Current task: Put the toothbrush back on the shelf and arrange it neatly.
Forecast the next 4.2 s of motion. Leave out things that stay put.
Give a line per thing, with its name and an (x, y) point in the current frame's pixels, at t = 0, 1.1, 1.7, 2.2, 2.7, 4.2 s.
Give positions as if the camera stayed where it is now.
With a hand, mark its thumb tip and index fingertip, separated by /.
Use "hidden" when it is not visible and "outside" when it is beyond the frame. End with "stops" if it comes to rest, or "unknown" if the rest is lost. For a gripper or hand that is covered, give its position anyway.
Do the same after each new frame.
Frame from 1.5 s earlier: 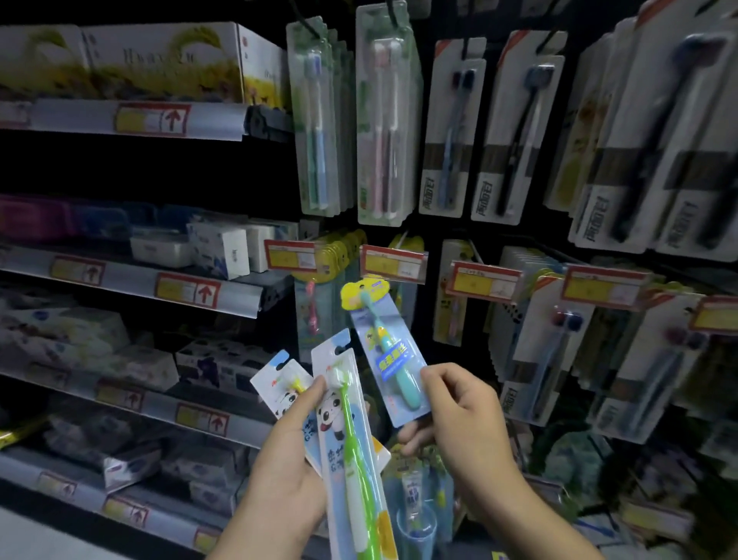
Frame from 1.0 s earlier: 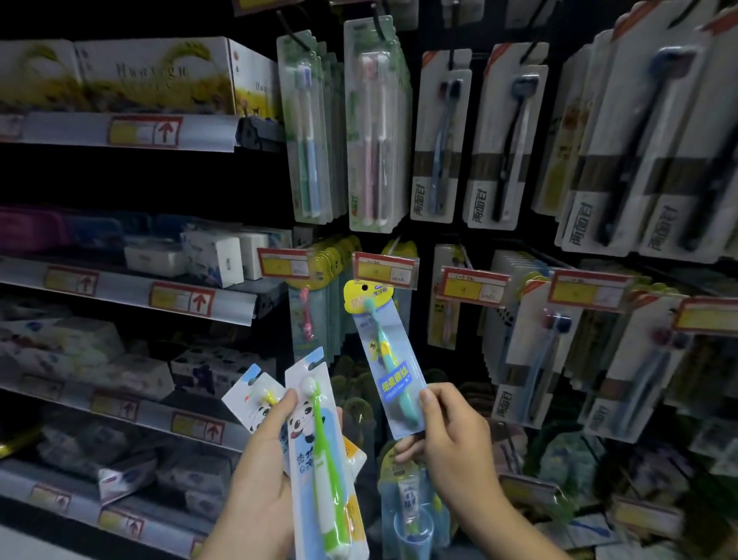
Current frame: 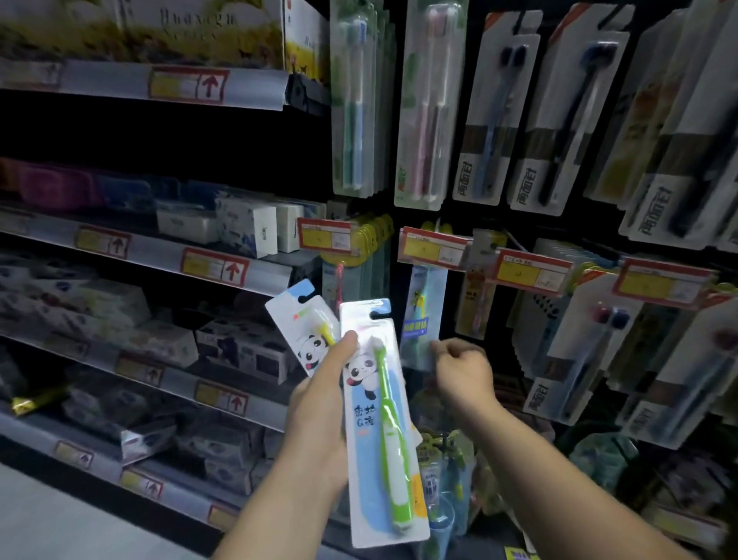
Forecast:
teal children's toothbrush pack with yellow top: (422, 307) (439, 287) (439, 287) (439, 287) (439, 287) hidden
green panda toothbrush pack: (383, 421) (447, 387) (669, 441) outside outside outside
yellow panda toothbrush pack: (315, 341) (384, 384) (548, 422) outside outside outside
left hand: (366, 337)/(373, 348) (412, 369)/(416, 368) (567, 430)/(564, 415) outside outside outside
right hand: (435, 342)/(426, 358) (455, 438)/(447, 414) (679, 495)/(669, 474) outside outside outside

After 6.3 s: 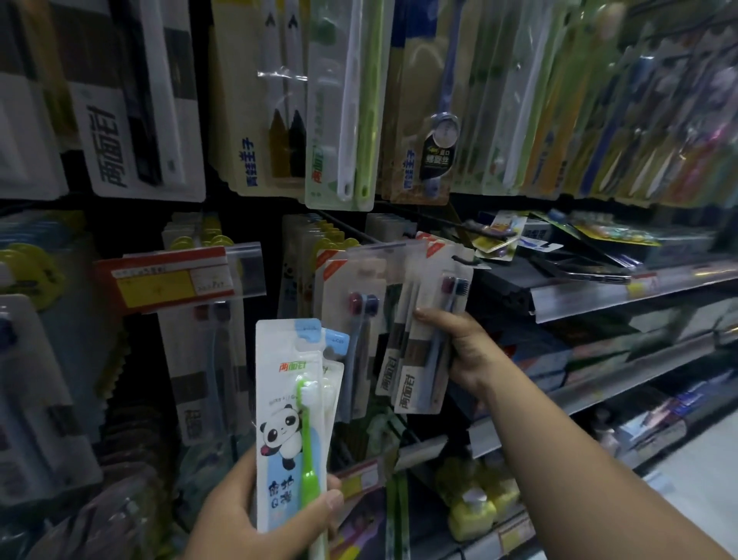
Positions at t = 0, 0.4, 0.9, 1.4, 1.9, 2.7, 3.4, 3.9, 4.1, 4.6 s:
green panda toothbrush pack: (292, 439) (313, 506) outside (258, 525) (309, 503) (492, 378) (429, 314) (414, 308) (404, 304) (404, 304)
yellow panda toothbrush pack: (331, 387) (352, 425) outside (286, 405) (260, 504) (304, 519) (306, 516) (284, 504) (271, 520) (267, 470)
blue and grey twin toothbrush pack: (434, 329) (489, 368) (398, 511) (313, 446) outside (328, 458) (328, 431) (309, 424) (296, 444) outside
blue and grey twin toothbrush pack: (402, 323) (442, 353) hidden hidden hidden hidden hidden hidden hidden hidden
left hand: (336, 510)/(315, 431) (377, 533)/(351, 485) outside/(382, 544) (341, 512)/(343, 467) (353, 524)/(350, 480) (350, 532)/(342, 494) (353, 538)/(349, 493) (346, 525)/(341, 490) (343, 531)/(339, 492) (328, 499)/(338, 485)
right hand: (412, 317)/(408, 305) (452, 342)/(446, 326) (347, 411)/(329, 451) (294, 470)/(331, 393) outside/(345, 475) (484, 420)/(489, 426) (434, 341)/(428, 330) (381, 340)/(376, 348) (348, 455)/(348, 425) (302, 543)/(301, 440)

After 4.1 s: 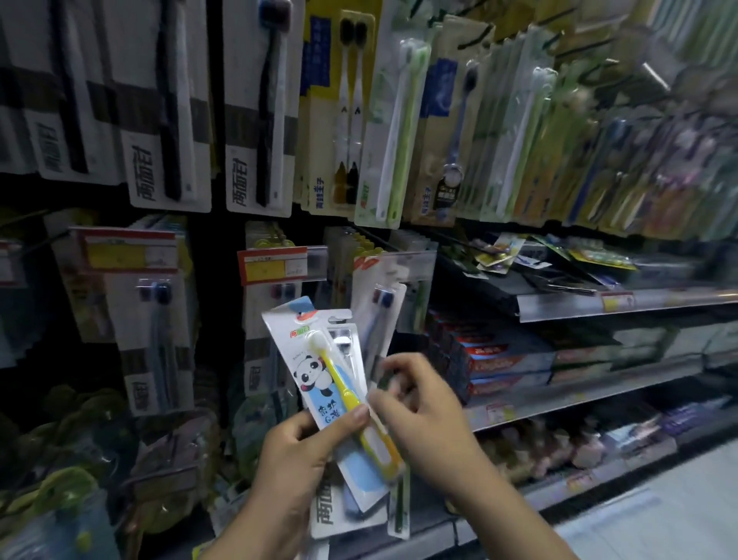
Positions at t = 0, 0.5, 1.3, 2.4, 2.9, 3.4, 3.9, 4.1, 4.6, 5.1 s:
yellow panda toothbrush pack: (334, 402) (332, 376) (470, 330) (426, 298) (402, 304) hidden hidden hidden hidden hidden
blue and grey twin toothbrush pack: (349, 364) (338, 462) (339, 421) (351, 417) (340, 417) (358, 392) outside outside outside outside
blue and grey twin toothbrush pack: hidden hidden hidden hidden (290, 371) (235, 432) hidden hidden hidden hidden
left hand: (372, 423)/(367, 411) (363, 407)/(367, 405) (365, 428)/(364, 405) (373, 427)/(343, 385) (375, 424)/(335, 384) (299, 430)/(283, 366) outside unknown
right hand: (375, 386)/(376, 368) (345, 431)/(345, 375) (445, 358)/(485, 330) (410, 317)/(441, 303) (379, 378)/(380, 383) (349, 357)/(349, 342) outside outside outside outside

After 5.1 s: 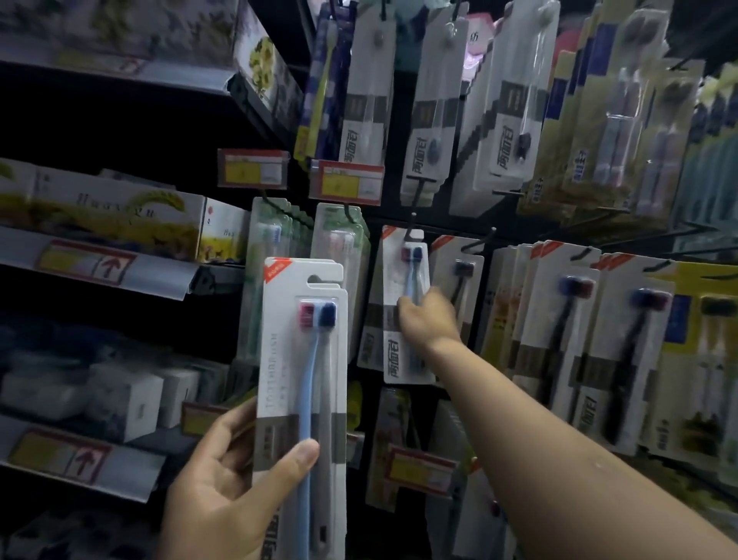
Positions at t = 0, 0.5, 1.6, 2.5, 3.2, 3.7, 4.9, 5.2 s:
blue and grey twin toothbrush pack: (407, 306) (389, 301) hidden hidden hidden hidden hidden hidden
blue and grey twin toothbrush pack: (302, 416) (296, 427) (396, 313) (377, 308) (377, 308) hidden hidden hidden
black and white twin toothbrush pack: hidden hidden (294, 375) (303, 355) (396, 304) (388, 303) stops
left hand: (321, 454)/(281, 398) (330, 429)/(297, 391) (290, 407)/(285, 376) (295, 408)/(295, 388) (307, 422)/(302, 389) (337, 459)/(335, 422) outside/(416, 520) (482, 530)/(438, 472)
right hand: (404, 296)/(417, 300) (329, 380)/(338, 355) (415, 303)/(413, 307) (325, 415)/(321, 393) (413, 333)/(402, 316) (417, 352)/(421, 331) outside/(468, 551) (494, 556)/(522, 529)

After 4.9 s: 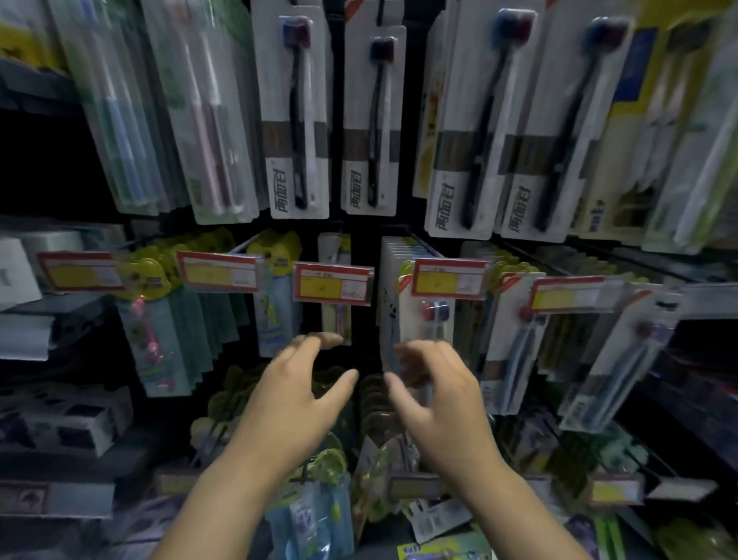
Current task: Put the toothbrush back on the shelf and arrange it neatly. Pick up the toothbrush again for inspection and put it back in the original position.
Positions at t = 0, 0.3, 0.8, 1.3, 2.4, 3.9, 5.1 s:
bunch of assorted toothbrush packs: (423, 331) (423, 331) (419, 337) (412, 334) (417, 343) (424, 363) (465, 437)
left hand: (354, 367)/(343, 334) (406, 331)/(368, 294) (417, 304)/(373, 282) (411, 299)/(395, 287) (389, 305)/(384, 284) (426, 340)/(392, 278) (469, 379)/(404, 327)
right hand: (388, 373)/(394, 351) (421, 352)/(450, 328) (418, 335)/(432, 296) (397, 326)/(399, 299) (425, 329)/(412, 305) (447, 321)/(417, 304) (446, 380)/(426, 324)

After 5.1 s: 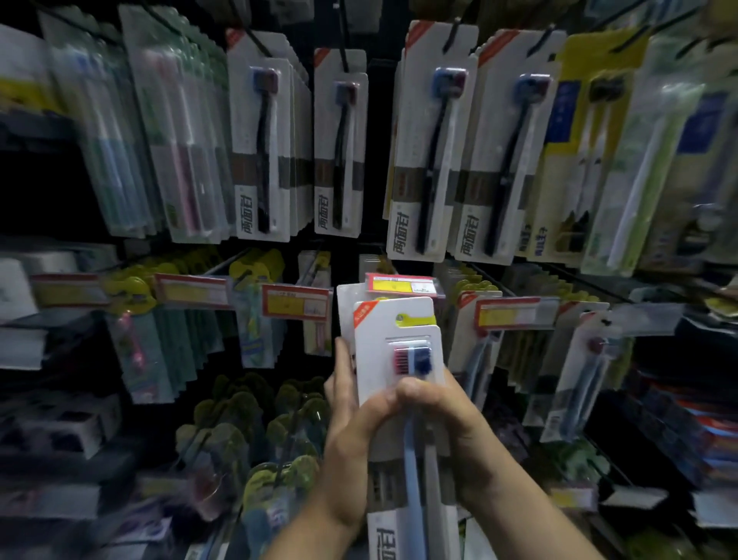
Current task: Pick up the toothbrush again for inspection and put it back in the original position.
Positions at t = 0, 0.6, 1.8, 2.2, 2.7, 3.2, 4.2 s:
bunch of assorted toothbrush packs: (404, 439) (364, 527) (339, 500) (350, 515) (345, 504) (336, 482) (335, 494)
left hand: (404, 388)/(364, 340) (332, 445)/(343, 453) (301, 450)/(313, 476) (330, 475)/(336, 474) (318, 456)/(329, 458) (328, 450)/(332, 439) (299, 455)/(315, 450)
right hand: (381, 388)/(380, 338) (327, 439)/(323, 433) (325, 429)/(321, 420) (328, 454)/(327, 458) (323, 446)/(339, 416) (332, 423)/(322, 424) (304, 464)/(324, 412)

